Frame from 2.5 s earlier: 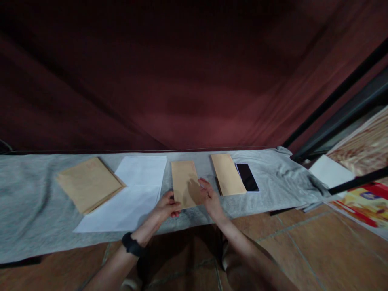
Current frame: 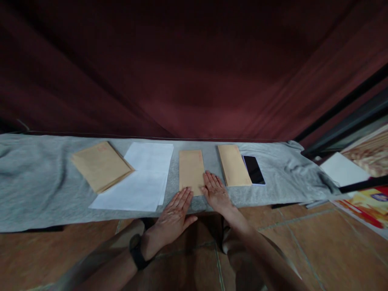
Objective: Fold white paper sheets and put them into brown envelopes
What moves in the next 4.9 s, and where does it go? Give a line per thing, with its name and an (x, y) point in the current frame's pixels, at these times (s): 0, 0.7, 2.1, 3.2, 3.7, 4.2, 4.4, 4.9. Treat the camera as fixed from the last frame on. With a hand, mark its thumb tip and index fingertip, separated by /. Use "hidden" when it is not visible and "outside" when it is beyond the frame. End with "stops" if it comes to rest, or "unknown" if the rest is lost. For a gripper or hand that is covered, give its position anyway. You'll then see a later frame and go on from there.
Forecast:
brown envelope: (192, 171) (192, 170) (192, 171) (187, 161) (193, 160) (233, 156) (233, 161) (234, 163)
left hand: (195, 218)/(194, 195) (191, 197)/(189, 194) (204, 208)/(201, 187) (185, 181)/(182, 177) (201, 184)/(196, 172) (195, 183)/(195, 178) (193, 183)/(194, 180) (191, 186)/(194, 184)
right hand: (202, 188)/(203, 175) (206, 181)/(205, 182) (200, 188)/(201, 182) (205, 180)/(205, 173) (205, 183)/(200, 178) (230, 173)/(233, 179) (233, 177)/(238, 181) (235, 181)/(237, 182)

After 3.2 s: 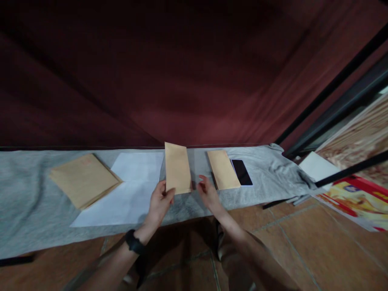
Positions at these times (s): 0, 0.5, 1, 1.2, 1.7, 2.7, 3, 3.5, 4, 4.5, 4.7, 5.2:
brown envelope: (178, 168) (184, 167) (221, 161) (222, 165) (223, 167) stops
white paper sheet: (127, 187) (127, 187) (127, 187) (127, 187) (127, 187) (127, 187) (127, 187) (127, 186) (126, 186) (136, 189) (154, 188) (181, 189)
left hand: (176, 188)/(173, 184) (192, 189)/(187, 179) (187, 189)/(187, 185) (184, 190)/(186, 186) (182, 192)/(185, 191) (175, 191)/(180, 187) (156, 190)/(146, 180) (150, 192)/(146, 191) (148, 187)/(146, 192) (163, 187)/(165, 190) (177, 192)/(180, 192) (162, 182)/(159, 178)
right hand: (196, 186)/(196, 179) (196, 189)/(191, 184) (219, 177)/(222, 183) (223, 180)/(228, 184) (225, 184)/(227, 186) (227, 187)/(224, 191) (215, 190)/(213, 191) (182, 195)/(182, 194) (172, 189)/(172, 190) (172, 177)/(168, 180) (176, 178)/(174, 178) (198, 176)/(199, 175)

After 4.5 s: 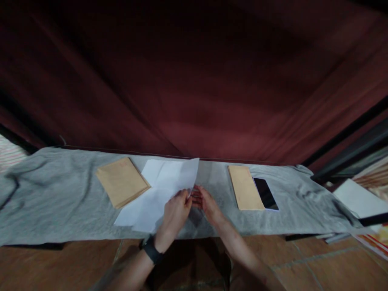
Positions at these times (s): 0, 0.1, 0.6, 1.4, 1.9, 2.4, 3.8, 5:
white paper sheet: (166, 195) (181, 196) (205, 201) (207, 198) (210, 198) (212, 192) stops
left hand: (189, 197)/(190, 200) (201, 204)/(203, 204) (187, 191)/(183, 187) (190, 193)/(185, 179) (210, 199)/(208, 187) (204, 198)/(198, 186) (202, 189)/(200, 179) (204, 200)/(201, 187)
right hand: (198, 188)/(193, 190) (202, 189)/(199, 189) (221, 190)/(221, 189) (214, 196)/(212, 185) (209, 201)/(207, 189) (213, 199)/(217, 188) (209, 182)/(210, 174) (213, 197)/(212, 185)

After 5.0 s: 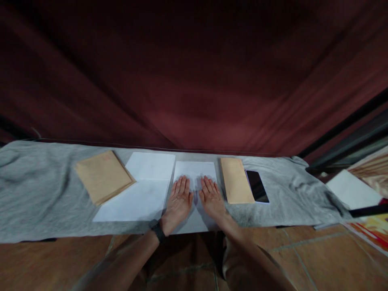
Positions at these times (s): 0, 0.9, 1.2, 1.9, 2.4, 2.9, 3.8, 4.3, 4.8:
left hand: (192, 195)/(190, 182) (199, 223)/(205, 204) (200, 224)/(204, 202) (201, 221)/(201, 196) (185, 193)/(184, 181) (191, 188)/(189, 175) (194, 198)/(192, 184) (193, 199)/(190, 183) (198, 219)/(198, 198)
right hand: (202, 192)/(202, 180) (202, 187)/(202, 176) (202, 184)/(202, 175) (199, 187)/(200, 178) (198, 186)/(200, 176) (196, 187)/(196, 177) (201, 201)/(202, 188) (206, 210)/(207, 194) (204, 223)/(203, 203)

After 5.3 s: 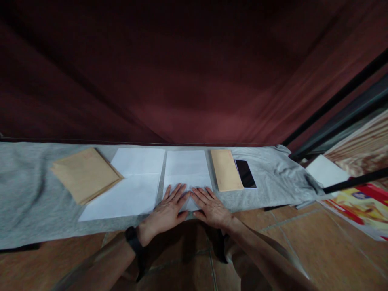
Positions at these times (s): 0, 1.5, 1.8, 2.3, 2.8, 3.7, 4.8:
left hand: (186, 212)/(191, 194) (182, 172)/(180, 162) (179, 216)/(186, 195) (172, 206)/(181, 200) (163, 199)/(157, 205) (164, 180)/(160, 168) (175, 181)/(179, 170)
right hand: (195, 215)/(191, 196) (190, 205)/(190, 190) (191, 208)/(190, 192) (193, 214)/(190, 194) (206, 194)/(204, 198) (203, 182)/(203, 167) (186, 182)/(187, 171)

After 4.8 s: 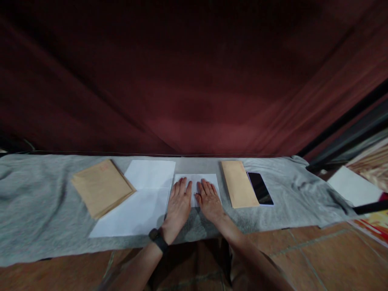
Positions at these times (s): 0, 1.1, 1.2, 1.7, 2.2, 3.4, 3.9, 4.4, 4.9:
left hand: (187, 195)/(190, 183) (192, 193)/(190, 181) (191, 193)/(189, 180) (191, 192)/(190, 180) (192, 193)/(190, 181) (195, 197)/(192, 184) (192, 198)/(193, 185) (195, 198)/(193, 185) unknown
right hand: (197, 195)/(198, 184) (198, 190)/(199, 180) (199, 190)/(201, 179) (200, 187)/(201, 177) (199, 189)/(201, 178) (205, 189)/(210, 179) (196, 192)/(195, 181) (200, 191)/(202, 180) (207, 190)/(212, 180)

